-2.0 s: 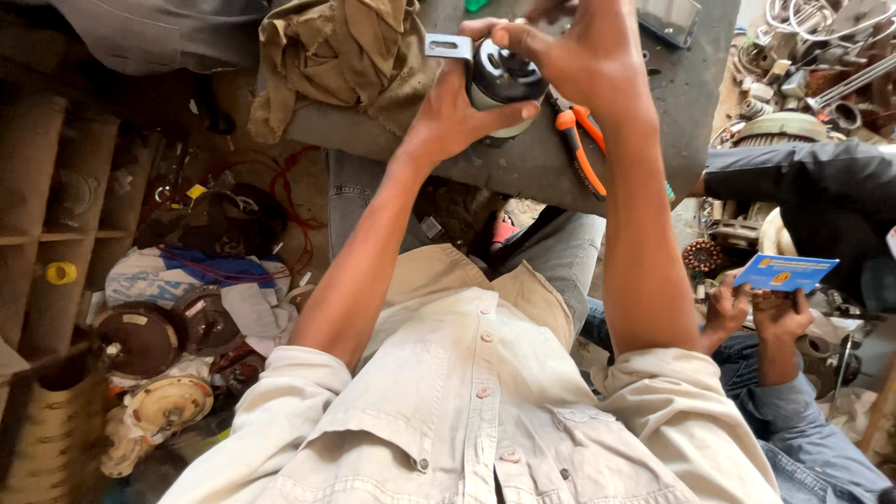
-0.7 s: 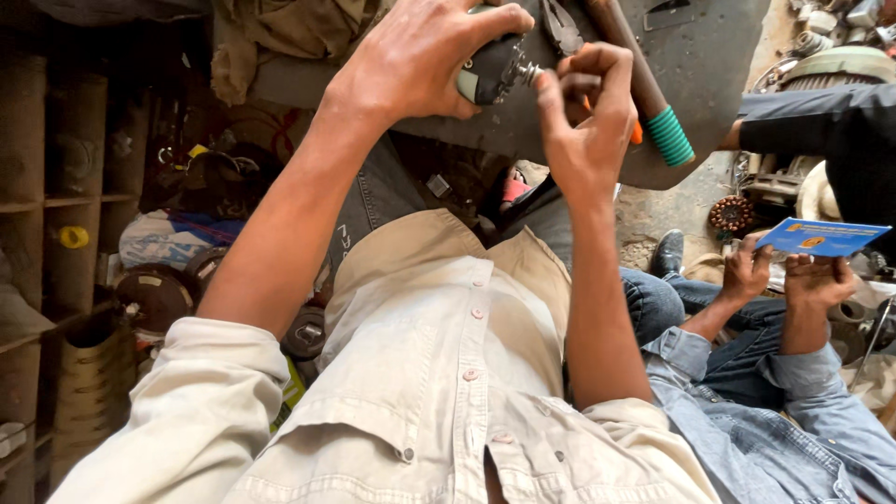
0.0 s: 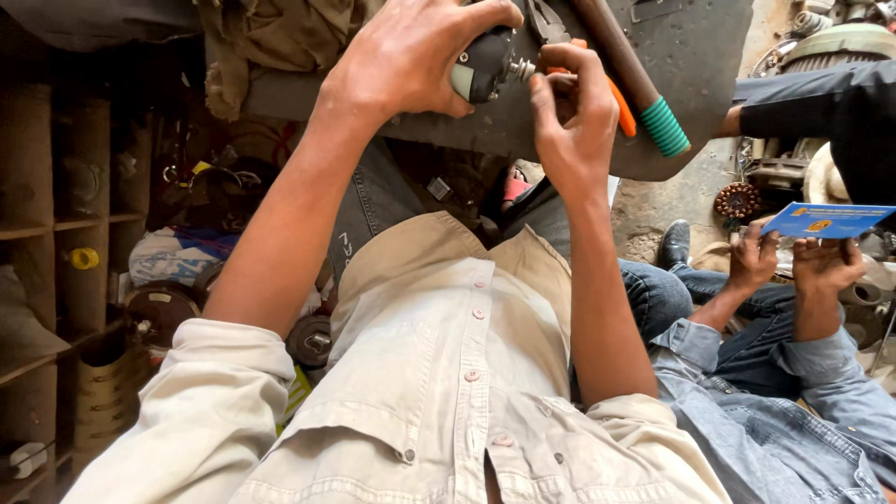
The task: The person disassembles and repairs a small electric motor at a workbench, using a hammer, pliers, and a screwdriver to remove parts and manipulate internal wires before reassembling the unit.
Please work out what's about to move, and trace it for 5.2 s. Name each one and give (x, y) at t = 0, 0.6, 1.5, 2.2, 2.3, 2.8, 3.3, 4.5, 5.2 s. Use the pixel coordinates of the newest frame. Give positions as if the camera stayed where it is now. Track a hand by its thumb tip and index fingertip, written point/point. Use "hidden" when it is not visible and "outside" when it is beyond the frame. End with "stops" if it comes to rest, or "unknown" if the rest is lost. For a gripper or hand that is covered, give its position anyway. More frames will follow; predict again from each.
small black and grey electric motor with blue wires: (479, 64) (480, 59) (481, 65) (453, 67) (455, 69) (456, 62) (453, 58) (478, 68) (490, 71)
left hand: (464, 107)/(507, 14) (465, 108)/(510, 13) (461, 114)/(506, 8) (448, 120)/outside (448, 120)/outside (451, 116)/outside (449, 117)/outside (489, 114)/outside (499, 113)/outside
right hand: (535, 78)/(549, 52) (522, 86)/(548, 28) (530, 97)/(544, 67) (523, 104)/(546, 58) (538, 86)/(551, 57) (542, 77)/(549, 56) (517, 132)/(522, 77) (502, 124)/(507, 85) (501, 132)/(501, 89)

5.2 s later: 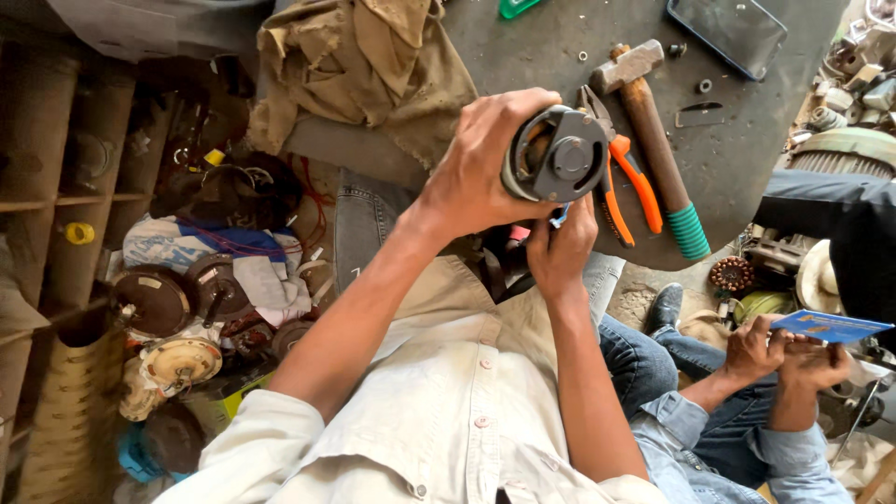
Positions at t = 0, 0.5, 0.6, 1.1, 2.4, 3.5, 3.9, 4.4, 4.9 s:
small black and grey electric motor with blue wires: (553, 155) (589, 153) (587, 149) (581, 148) (532, 157) (507, 157) (503, 144) (482, 134) (492, 145)
left hand: (555, 199)/(550, 95) (592, 210)/(563, 104) (596, 206)/(556, 99) (597, 207)/(535, 108) (566, 223)/(528, 99) (548, 210)/(493, 101) (543, 198)/(489, 99) (522, 183)/(467, 89) (516, 184)/(479, 85)
right hand: (547, 205)/(556, 168) (570, 208)/(559, 172) (562, 210)/(543, 172) (548, 207)/(523, 165) (537, 204)/(519, 200) (528, 249)/(526, 244) (553, 217)/(596, 203) (542, 223)/(576, 210) (533, 232)/(564, 207)

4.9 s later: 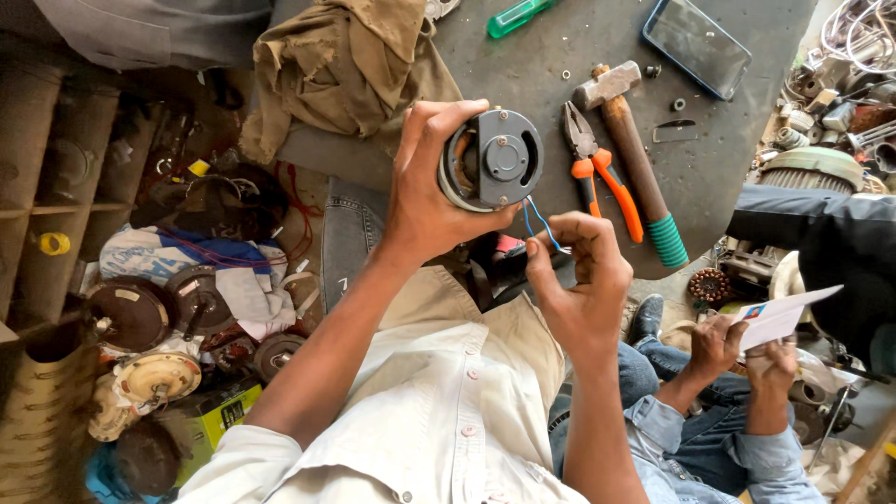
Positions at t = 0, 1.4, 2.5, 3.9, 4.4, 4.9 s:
small black and grey electric motor with blue wires: (490, 161) (473, 128) (462, 150) (462, 141) (464, 120) (464, 134)
left hand: (513, 199)/(479, 104) (491, 165)/(459, 77) (489, 177)/(454, 91) (487, 169)/(453, 80) (488, 161)/(456, 80) (483, 165)/(457, 88)
right hand: (529, 245)/(559, 221) (493, 194)/(530, 153) (493, 198)/(506, 179) (491, 185)/(498, 177) (499, 172)/(508, 159) (504, 188)/(512, 177)

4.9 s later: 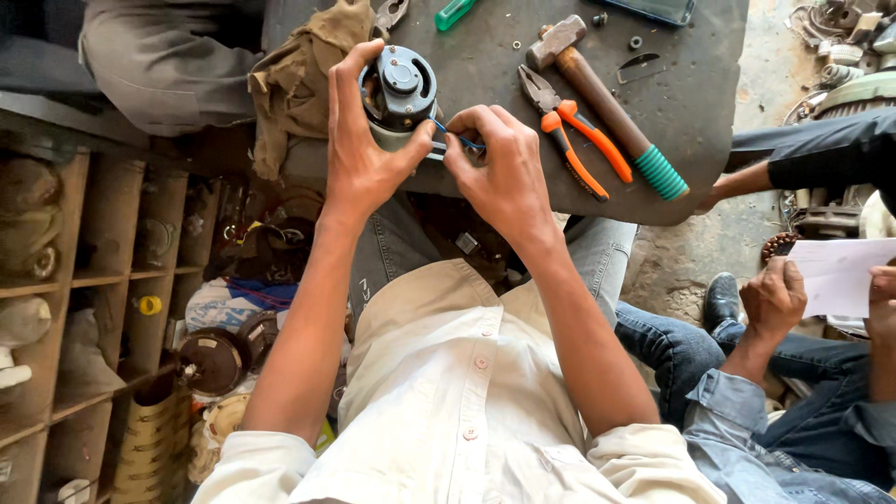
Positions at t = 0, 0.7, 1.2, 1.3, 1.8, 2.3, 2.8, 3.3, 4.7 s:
small black and grey electric motor with blue wires: (398, 95) (399, 101) (400, 103) (400, 102) (399, 98) (396, 95) (394, 95) (394, 90) (411, 79)
small black cap-like motor part: (599, 20) (599, 20) (599, 20) (599, 20) (604, 4) (624, 42) (599, 108) hidden (575, 165)
left hand: (428, 125)/(375, 52) (432, 126)/(378, 58) (433, 125)/(380, 68) (434, 126)/(380, 69) (433, 122)/(380, 61) (431, 119)/(377, 60) (428, 119)/(373, 61) (424, 112)/(367, 58) (433, 107)/(433, 47)
right hand: (450, 138)/(455, 126) (456, 151)/(451, 117) (478, 144)/(480, 129) (514, 134)/(517, 120) (615, 6)/outside (609, 47)/(621, 15) (604, 109)/(585, 98) (390, 135)/(389, 151) (567, 185)/(574, 149)

